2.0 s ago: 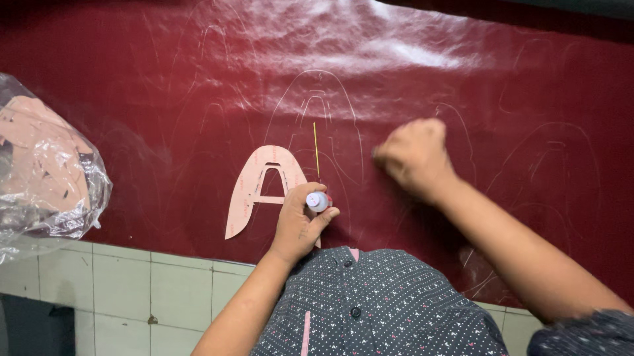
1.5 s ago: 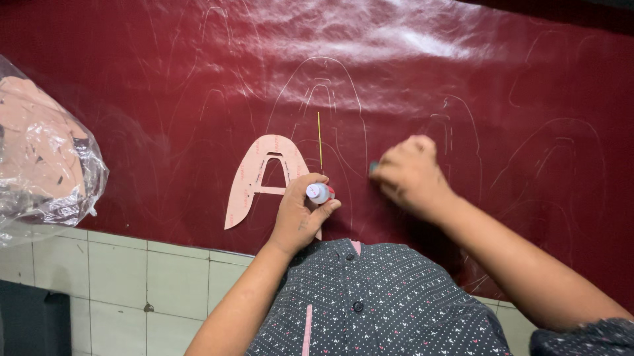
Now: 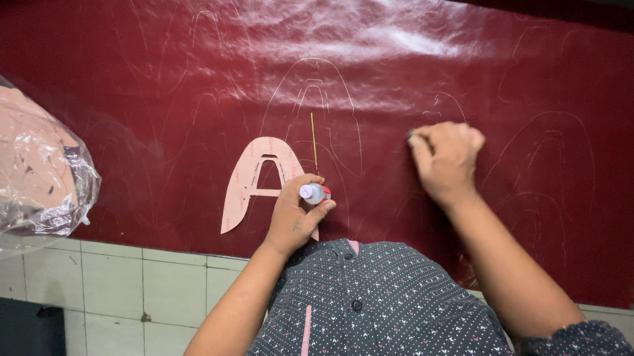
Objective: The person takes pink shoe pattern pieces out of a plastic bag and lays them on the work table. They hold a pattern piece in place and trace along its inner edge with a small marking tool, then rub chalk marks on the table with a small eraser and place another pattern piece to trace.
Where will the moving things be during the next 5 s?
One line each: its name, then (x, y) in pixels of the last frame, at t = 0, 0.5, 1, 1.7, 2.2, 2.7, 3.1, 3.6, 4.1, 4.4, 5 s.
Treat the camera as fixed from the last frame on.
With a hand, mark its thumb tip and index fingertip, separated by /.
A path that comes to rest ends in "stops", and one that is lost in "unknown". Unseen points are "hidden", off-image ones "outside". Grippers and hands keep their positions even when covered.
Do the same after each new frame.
small teal eraser pad: (410, 135) (399, 160) (406, 145) (396, 165) (425, 132) (410, 121) (432, 101) (471, 93) (480, 91) (471, 114) (437, 139)
right hand: (409, 144)/(411, 144) (406, 171)/(398, 170) (408, 148)/(408, 149) (404, 164)/(409, 167) (415, 142)/(419, 153) (424, 120)/(428, 129) (441, 103)/(443, 114) (462, 104)/(460, 108) (460, 110)/(461, 113) (467, 125)/(467, 128) (452, 135)/(451, 135)

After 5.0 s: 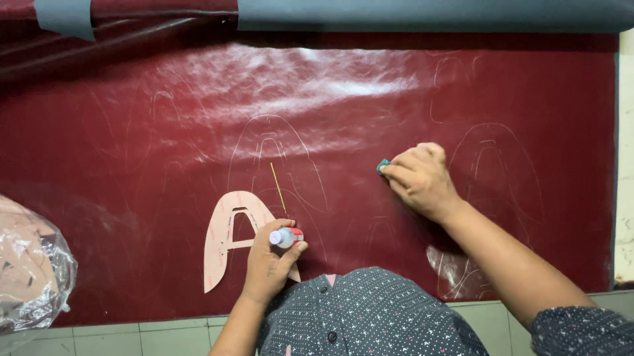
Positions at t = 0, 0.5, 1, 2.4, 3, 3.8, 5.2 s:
small plastic bottle with white cap and red label: (285, 237) (285, 238) (284, 236) (281, 231) (282, 232) (283, 235) (376, 238)
small teal eraser pad: (383, 167) (378, 175) (380, 175) (399, 189) (426, 219) (427, 227) (392, 226)
left hand: (304, 246)/(289, 224) (304, 245)/(288, 223) (303, 245)/(288, 223) (301, 240)/(288, 219) (302, 238)/(286, 219) (303, 238)/(288, 220) (369, 252)/(377, 221)
right hand: (395, 161)/(395, 161) (395, 169)/(389, 169) (393, 172)/(389, 171) (410, 205)/(405, 198) (428, 224)/(423, 218) (434, 228)/(431, 222) (403, 234)/(393, 220)

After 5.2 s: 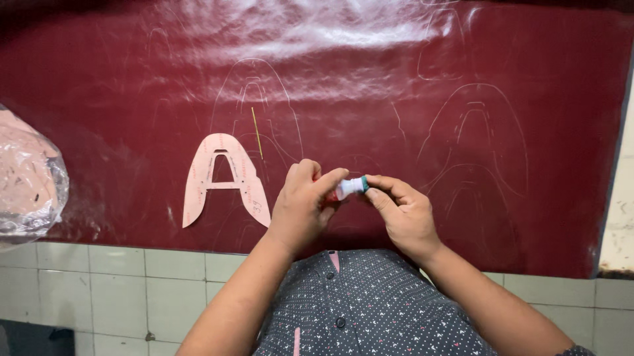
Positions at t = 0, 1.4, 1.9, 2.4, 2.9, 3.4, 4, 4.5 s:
small plastic bottle with white cap and red label: (343, 190) (291, 188) (290, 189) (288, 189) stops
small teal eraser pad: (365, 184) (392, 109) (394, 99) (406, 125) (411, 169) (432, 120) (445, 100) (464, 89)
left hand: (336, 204)/(344, 171) (308, 199)/(293, 175) (306, 201)/(294, 176) (305, 201)/(293, 176) (305, 198)/(292, 173) stops
right hand: (374, 192)/(367, 179) (397, 122)/(396, 119) (398, 111)/(398, 107) (407, 143)/(405, 137) (418, 173)/(416, 168) (435, 133)/(433, 131) (452, 102)/(450, 100) (476, 88)/(476, 90)

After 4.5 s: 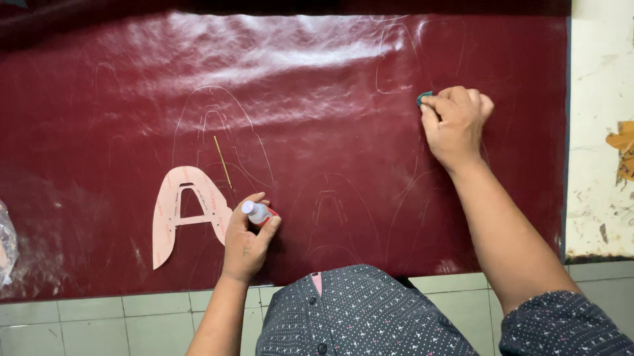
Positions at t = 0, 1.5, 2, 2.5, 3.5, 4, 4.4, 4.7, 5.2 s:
small teal eraser pad: (424, 98) (451, 126) (459, 138) (498, 140) (488, 187) (497, 206) (473, 184) (461, 172) (451, 156)
right hand: (435, 96)/(436, 98) (470, 126)/(467, 127) (476, 136)/(476, 143) (487, 155)/(485, 153) (494, 194)/(495, 192) (497, 215)/(496, 210) (477, 195)/(477, 192) (465, 183)/(466, 178) (457, 164)/(457, 160)

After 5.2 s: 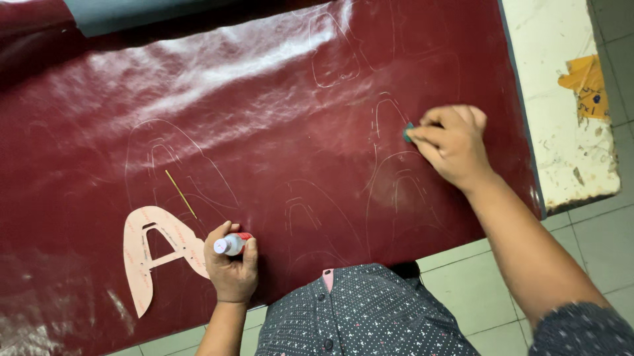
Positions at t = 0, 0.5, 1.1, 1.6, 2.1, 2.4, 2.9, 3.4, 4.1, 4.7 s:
small teal eraser pad: (408, 133) (423, 132) (375, 105) (382, 101) (393, 108) (390, 113) (391, 121) (383, 144) (356, 203) (391, 143)
right hand: (416, 139)/(415, 136) (424, 138)/(425, 136) (390, 105)/(386, 103) (385, 108)/(387, 117) (383, 132)/(382, 131) (381, 130)/(384, 134) (381, 144)/(379, 144) (383, 162)/(382, 161) (366, 196)/(364, 194) (388, 158)/(388, 157)

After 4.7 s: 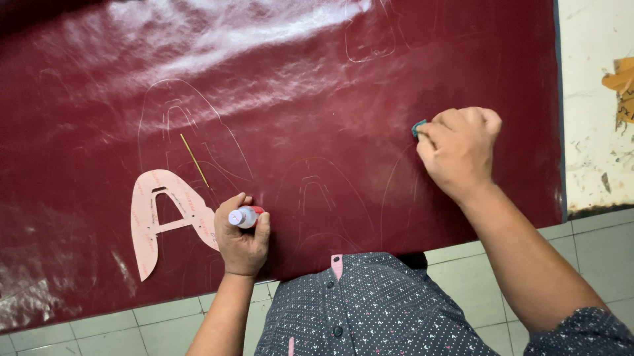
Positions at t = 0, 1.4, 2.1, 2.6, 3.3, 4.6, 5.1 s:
small plastic bottle with white cap and red label: (246, 217) (246, 218) (280, 204) (318, 188) (263, 192) (267, 199) (268, 200)
small teal eraser pad: (419, 129) (411, 129) (351, 160) (346, 183) (397, 109) (378, 149) (401, 85)
left hand: (266, 214)/(243, 196) (267, 216)/(244, 198) (291, 210)/(277, 185) (314, 198)/(327, 169) (285, 194)/(262, 173) (285, 198)/(264, 179) (285, 198)/(264, 178)
right hand: (414, 144)/(413, 143) (410, 133)/(417, 140) (359, 162)/(354, 154) (354, 189)/(347, 175) (389, 121)/(389, 116) (383, 159)/(383, 162) (428, 80)/(429, 86)

